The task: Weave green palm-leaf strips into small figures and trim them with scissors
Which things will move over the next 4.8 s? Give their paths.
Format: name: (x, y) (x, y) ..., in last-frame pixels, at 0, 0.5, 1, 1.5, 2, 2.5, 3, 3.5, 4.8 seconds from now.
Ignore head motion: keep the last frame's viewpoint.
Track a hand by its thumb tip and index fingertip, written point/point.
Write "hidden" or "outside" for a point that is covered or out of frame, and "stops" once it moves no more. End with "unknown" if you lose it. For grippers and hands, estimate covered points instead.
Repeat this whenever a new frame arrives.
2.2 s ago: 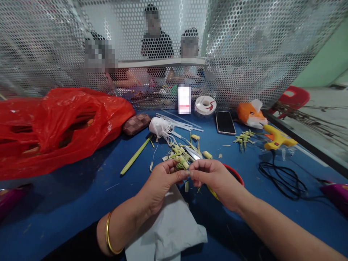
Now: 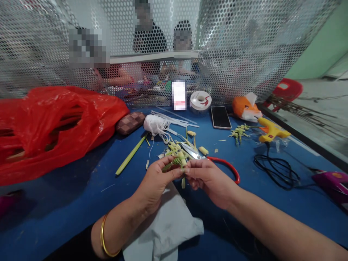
woven green palm-leaf figure: (181, 162) (180, 162) (180, 160) (177, 156) (180, 163) (181, 164) (185, 177) (185, 181) (177, 166)
left hand: (188, 169)/(184, 159) (186, 168)/(182, 159) (185, 170)/(183, 163) (182, 165)/(181, 160) (189, 175)/(189, 169) (179, 162)/(177, 164) (185, 168)/(187, 174) (185, 171)/(188, 178) (174, 161)/(176, 168)
right hand: (181, 171)/(188, 174) (183, 172)/(188, 174) (184, 168)/(187, 173) (185, 163)/(185, 170) (184, 160)/(185, 162) (184, 167)/(185, 169) (182, 165)/(185, 167) (182, 166)/(187, 173) (177, 168)/(186, 171)

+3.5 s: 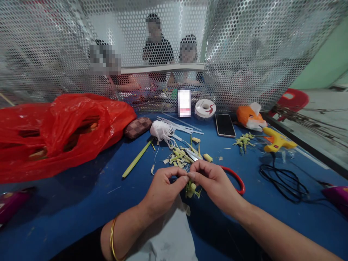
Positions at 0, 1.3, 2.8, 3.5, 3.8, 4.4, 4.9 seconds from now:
woven green palm-leaf figure: (190, 186) (183, 171) (184, 162) (184, 165) (185, 168) (190, 173) (190, 175)
left hand: (191, 177)/(194, 184) (180, 167)/(181, 173) (187, 168)/(184, 167) (188, 168)/(188, 168) (191, 173)/(190, 172) (194, 176)/(192, 177) (192, 171)/(188, 175)
right hand: (188, 171)/(193, 178) (183, 173)/(191, 176) (188, 167)/(191, 168) (188, 171)/(191, 173) (191, 168)/(193, 173) (190, 167)/(191, 171) (189, 167)/(192, 174)

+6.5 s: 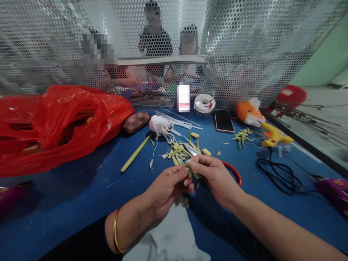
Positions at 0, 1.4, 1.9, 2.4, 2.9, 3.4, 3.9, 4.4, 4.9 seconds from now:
woven green palm-leaf figure: (190, 170) (188, 168) (192, 168) (191, 168) (183, 160) (186, 162) (188, 163) (189, 166) (186, 165)
left hand: (192, 168)/(189, 180) (190, 170)/(189, 180) (195, 171)/(192, 175) (191, 168)/(191, 176) (182, 157)/(186, 169) (192, 170)/(189, 167) (191, 171)/(188, 169) (190, 172)/(186, 176) (190, 170)/(189, 177)
right hand: (189, 163)/(190, 169) (187, 163)/(192, 170) (191, 160)/(196, 168) (188, 161)/(193, 167) (195, 160)/(190, 149) (189, 162)/(189, 161) (191, 160)/(191, 161) (191, 160)/(192, 163) (187, 165)/(190, 167)

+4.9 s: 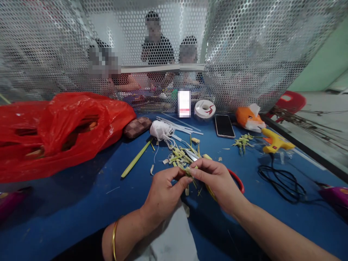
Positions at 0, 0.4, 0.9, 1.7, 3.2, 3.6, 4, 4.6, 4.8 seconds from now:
woven green palm-leaf figure: (188, 172) (190, 173) (188, 175) (187, 165) (190, 171) (190, 171) (191, 169) (192, 173) (191, 172)
left hand: (192, 177)/(191, 184) (191, 172)/(190, 178) (186, 167)/(182, 171) (189, 169)/(187, 171) (192, 173)/(193, 181) (190, 171)/(194, 180) (196, 175)/(190, 177) (195, 174)/(192, 181) (194, 173)/(189, 183)
right hand: (189, 171)/(191, 173) (192, 167)/(194, 171) (190, 168)/(193, 172) (188, 171)/(193, 175) (192, 167)/(193, 169) stops

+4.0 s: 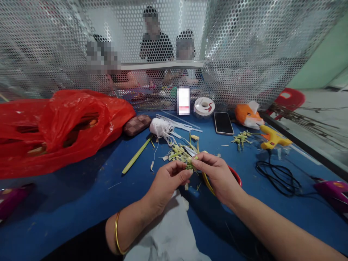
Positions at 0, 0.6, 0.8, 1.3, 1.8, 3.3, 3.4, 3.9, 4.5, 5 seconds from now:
woven green palm-leaf figure: (190, 165) (191, 168) (190, 167) (190, 167) (190, 167) (178, 157) stops
left hand: (194, 170)/(189, 172) (194, 169)/(191, 176) (193, 168)/(188, 178) (193, 167)/(190, 178) (194, 172)/(190, 174) (184, 163)/(184, 161) (184, 162)/(183, 160) (182, 161)/(183, 160) (188, 167)/(187, 163) (186, 165)/(187, 162)
right hand: (192, 161)/(194, 167) (192, 159)/(190, 162) (191, 160)/(190, 163) (191, 159)/(192, 166) (192, 158)/(195, 169) (181, 176)/(187, 184) (182, 175)/(188, 185) (184, 169)/(187, 176) (185, 167)/(189, 176) (183, 175)/(190, 182)

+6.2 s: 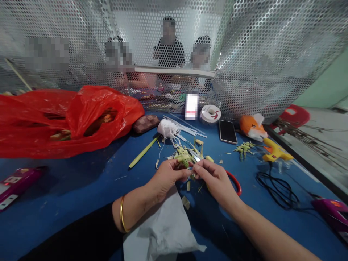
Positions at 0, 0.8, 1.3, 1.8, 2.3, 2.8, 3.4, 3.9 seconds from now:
woven green palm-leaf figure: (187, 161) (194, 176) (191, 169) (186, 162) (185, 163) (183, 159) stops
scissors with red and yellow handles: (197, 158) (197, 158) (197, 158) (209, 168) (210, 168) (214, 167) (205, 173) (203, 174)
left hand: (195, 173)/(194, 166) (193, 167)/(190, 174) (188, 161)/(188, 166) (188, 159)/(185, 163) (186, 158)/(183, 160) (186, 157)/(182, 159) (184, 155)/(178, 155) (185, 158)/(181, 158)
right hand: (195, 165)/(196, 174) (194, 166)/(196, 173) (189, 170)/(191, 174) (206, 170)/(206, 167) (222, 181)/(214, 165) (214, 186)/(208, 164) (206, 203)/(200, 175) (204, 197)/(200, 174)

